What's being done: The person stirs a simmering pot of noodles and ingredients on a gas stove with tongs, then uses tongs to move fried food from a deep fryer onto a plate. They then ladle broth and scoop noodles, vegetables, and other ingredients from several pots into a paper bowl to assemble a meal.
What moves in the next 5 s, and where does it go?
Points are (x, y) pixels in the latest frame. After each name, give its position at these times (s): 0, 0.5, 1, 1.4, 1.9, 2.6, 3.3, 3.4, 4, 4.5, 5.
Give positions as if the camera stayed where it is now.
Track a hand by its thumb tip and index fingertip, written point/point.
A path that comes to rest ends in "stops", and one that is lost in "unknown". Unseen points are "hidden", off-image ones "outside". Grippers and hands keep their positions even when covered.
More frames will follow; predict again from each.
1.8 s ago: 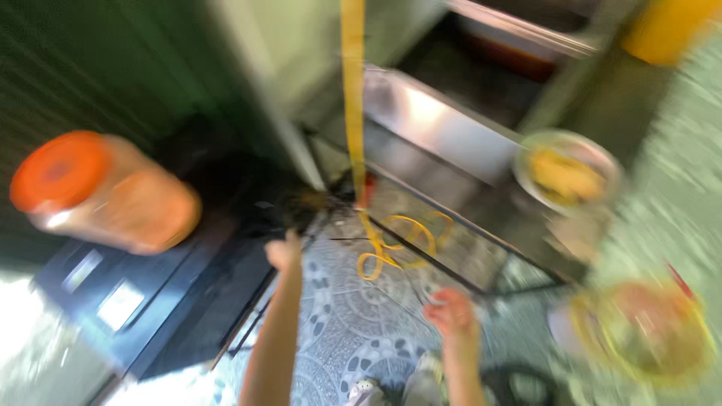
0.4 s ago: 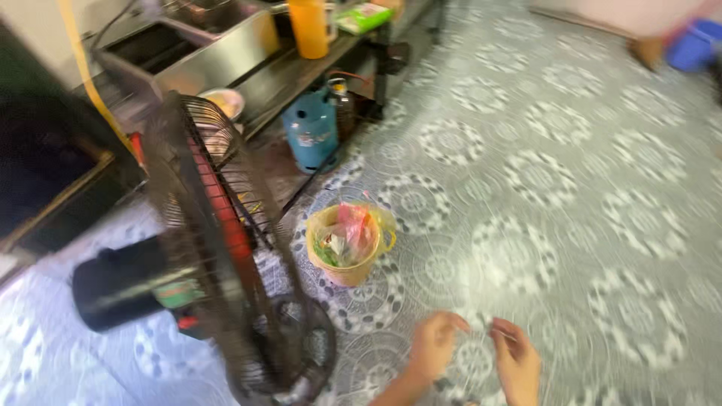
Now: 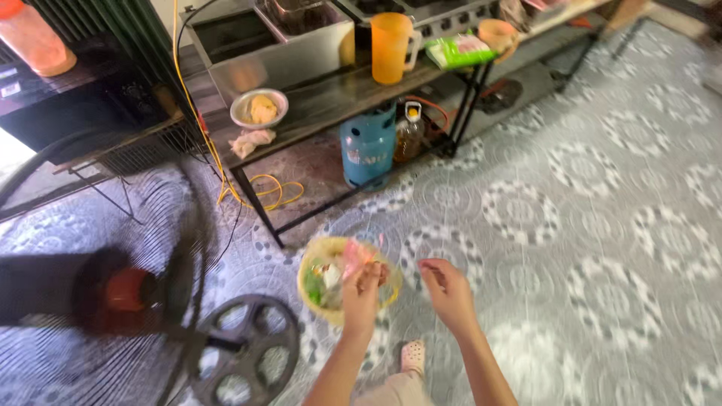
wire fryer basket with black handle: (296, 11) (296, 11) (296, 11) outside (294, 4) (290, 35) (296, 33) stops
metal tongs: hidden (381, 21) (381, 21) (382, 30) (388, 17) outside (275, 11) (275, 27) (269, 109) (277, 113) (279, 95)
round metal bowl: (258, 108) (258, 108) (258, 108) (258, 108) (258, 108) (258, 108) (258, 108) (258, 108) (248, 123) (256, 121) (254, 99)
breaded chicken wing: (262, 109) (262, 109) (262, 109) (262, 109) (262, 109) (262, 109) (262, 109) (262, 109) (262, 109) (253, 115) (246, 86)
breaded chicken wing: hidden (253, 107) (253, 107) (253, 107) (253, 107) (253, 107) (253, 107) (253, 107) (253, 107) (253, 107) (257, 81)
left hand: (377, 266)/(383, 272) (361, 96)/(370, 101) (300, 33)/(310, 40) (305, 25)/(311, 26) (315, 32)/(322, 32) (320, 58)/(324, 73) (273, 115)/(273, 119) (272, 133)/(270, 139) (262, 133)/(257, 141) (268, 134)/(254, 144) (272, 123)/(257, 131)
right hand: (428, 273)/(425, 265) (436, 56)/(432, 57) (394, 27)/(387, 17) (397, 38)/(395, 31) (405, 32)/(405, 25) outside (303, 18)/(298, 23) (300, 30)/(292, 32) (280, 111)/(289, 116) (287, 113)/(294, 120) (307, 93)/(303, 103)

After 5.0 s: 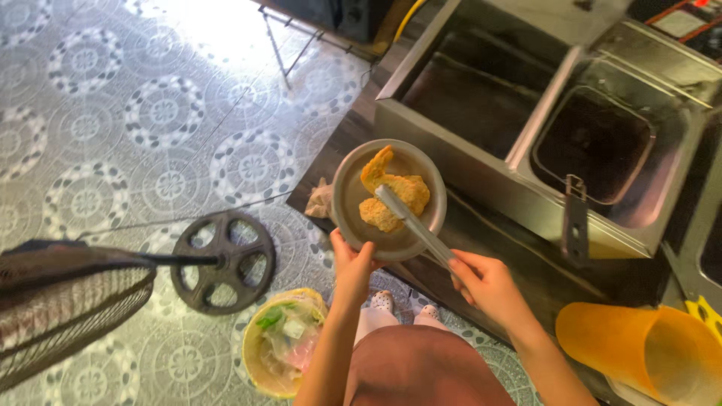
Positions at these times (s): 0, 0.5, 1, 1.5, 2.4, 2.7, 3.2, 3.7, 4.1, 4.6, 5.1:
metal tongs: (417, 229) (663, 177) (601, 167) (597, 172) (659, 208) (657, 211) (611, 211) (654, 180) (688, 145) (616, 141) (594, 143)
round metal bowl: (389, 200) (491, 175) (514, 151) (526, 156) (553, 161) (548, 162) (537, 157) (560, 138) (527, 134) (509, 146) (512, 156)
breaded chicken wing: (382, 194) (645, 104) (587, 144) (585, 165) (598, 169) stops
breaded chicken wing: (412, 194) (512, 180) (532, 154) (544, 160) (567, 163) (563, 164) (572, 155) (594, 139) (631, 104) (591, 127) (570, 133)
left hand: (373, 242)/(356, 223) (449, 227)/(426, 200) (475, 206)/(447, 183) (486, 210)/(457, 187) (516, 219)/(481, 192) (518, 219)/(477, 195) (513, 210)/(470, 191) (532, 192)/(487, 172) (510, 182)/(467, 169) (492, 200)/(448, 185) (491, 213)/(449, 194)
right hand: (453, 262)/(442, 254) (693, 233)/(667, 233) (621, 178)/(625, 178) (607, 181)/(636, 202) outside/(716, 242) (721, 257)/(719, 225) (657, 253)/(668, 225) (708, 222)/(700, 204) outside/(717, 180) (639, 160)/(646, 162) (622, 162)/(626, 160)

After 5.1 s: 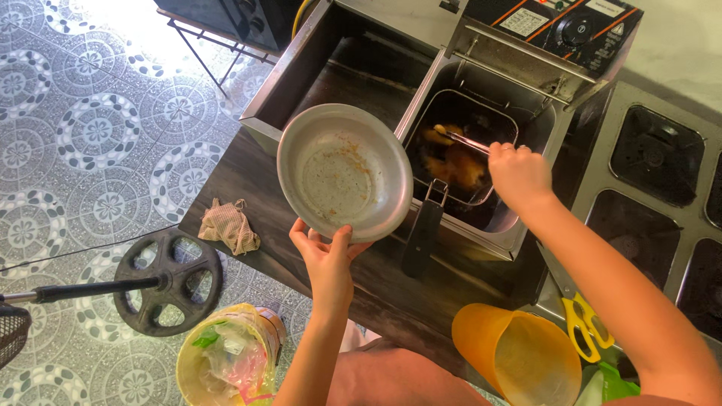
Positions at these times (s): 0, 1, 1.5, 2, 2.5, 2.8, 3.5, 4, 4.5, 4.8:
metal tongs: (472, 143) (399, 241) (349, 267) (357, 305) (475, 157) (471, 146) (500, 135) (498, 154) (338, 275) (345, 288)
round metal bowl: (344, 173) (331, 247) (343, 247) (337, 244) stops
left hand: (346, 227)/(313, 210) (318, 274)/(310, 267) (328, 273)/(327, 262) (325, 289)/(326, 281) (354, 271)/(359, 269) (363, 257)/(367, 256) (366, 257)/(371, 256) (352, 267)/(356, 266) (312, 271)/(307, 265) (333, 309)/(338, 299)
right hand: (500, 160)/(502, 158) (437, 279)/(449, 264) (367, 298)/(377, 290) (383, 325)/(397, 302) (492, 175)/(506, 165) (498, 160)/(501, 155) (519, 149)/(536, 149) (522, 184)/(532, 174) (354, 285)/(364, 277) (342, 292)/(356, 278)

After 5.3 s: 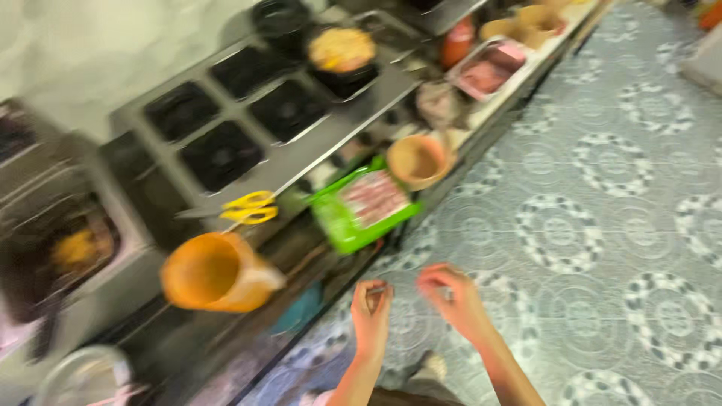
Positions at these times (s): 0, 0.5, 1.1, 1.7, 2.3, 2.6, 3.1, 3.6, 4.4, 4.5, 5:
left hand: (386, 288)/(387, 294) (501, 186)/(514, 198) (562, 66)/(566, 72) (509, 60)/(521, 60) (467, 113)/(483, 115) (499, 75)/(513, 86) (542, 22)/(550, 29) outside outside outside outside
right hand: (424, 292)/(424, 288) (572, 185)/(571, 169) (604, 58)/(598, 55) (522, 45)/(514, 46) (483, 73)/(476, 74) (523, 41)/(517, 43) outside/(573, 6) outside outside outside outside

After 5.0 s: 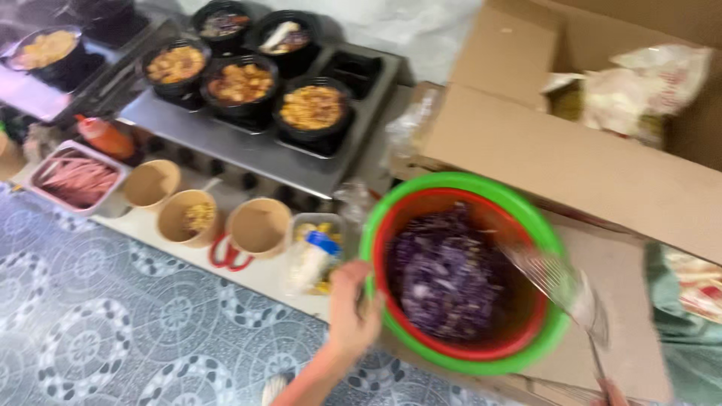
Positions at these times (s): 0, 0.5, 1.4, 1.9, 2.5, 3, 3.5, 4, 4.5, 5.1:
wire skimmer ladle: (558, 288) (238, 58) (247, 70) (243, 86) (246, 94) (236, 89) (239, 92) (223, 62) (194, 28) outside
brown paper bowl with noodles: (188, 218) (188, 218) (214, 228) (196, 177) (194, 134) (200, 130) (201, 125) (198, 113) (197, 97) (214, 80)
clump of noodles with corn and toppings: (240, 83) (240, 83) (240, 83) (234, 90) (234, 88) (225, 84) (226, 85) (212, 56) (185, 28) outside
left hand: (380, 295)/(368, 270) (191, 235)/(173, 242) (210, 255)/(211, 257) (188, 212)/(192, 206) (189, 163)/(196, 164) (196, 156)/(199, 160) (197, 150)/(198, 156) (199, 134)/(196, 138) (203, 109)/(196, 114) (224, 82)/(210, 93)
right hand: (587, 348)/(593, 329) (325, 132)/(328, 119) (329, 109)/(332, 112) (311, 140)/(312, 147) (302, 163)/(300, 167) (285, 166)/(287, 169) (298, 168)/(294, 167) (301, 149)/(298, 149) (294, 122)/(289, 122) (280, 83)/(277, 85)

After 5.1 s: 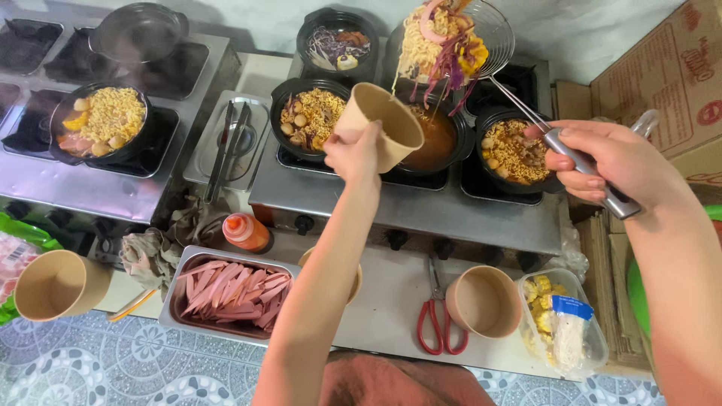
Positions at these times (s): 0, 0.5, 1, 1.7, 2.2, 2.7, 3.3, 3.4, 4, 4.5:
wire skimmer ladle: (479, 43) (460, 87) (453, 119) (447, 110) (430, 111) (413, 120) (420, 110) (422, 106) (414, 136) (422, 131)
brown paper bowl with noodles: (379, 126) (422, 121) (430, 136) (427, 142) (372, 189) (373, 214) (369, 214) (370, 216) (371, 221) (378, 225)
clump of noodles with corn and toppings: (440, 47) (431, 95) (430, 131) (424, 143) (372, 193) (373, 216) (369, 216) (370, 217) (372, 222) (378, 227)
left hand: (380, 123)/(338, 135) (406, 124)/(374, 136) (410, 149)/(383, 151) (399, 164)/(383, 159) (344, 216)/(335, 205) (341, 244)/(333, 229) (339, 245)/(332, 229) (340, 247)/(332, 231) (342, 252)/(334, 236) (347, 254)/(338, 238)
right hand: (564, 138)/(532, 135) (531, 172)/(508, 173) (538, 186)/(529, 181) (539, 219)/(539, 184) (494, 175)/(492, 158) (471, 187)/(463, 160) (490, 155)/(483, 140) (492, 151)/(488, 143) (481, 179)/(470, 180) (480, 191)/(467, 189)

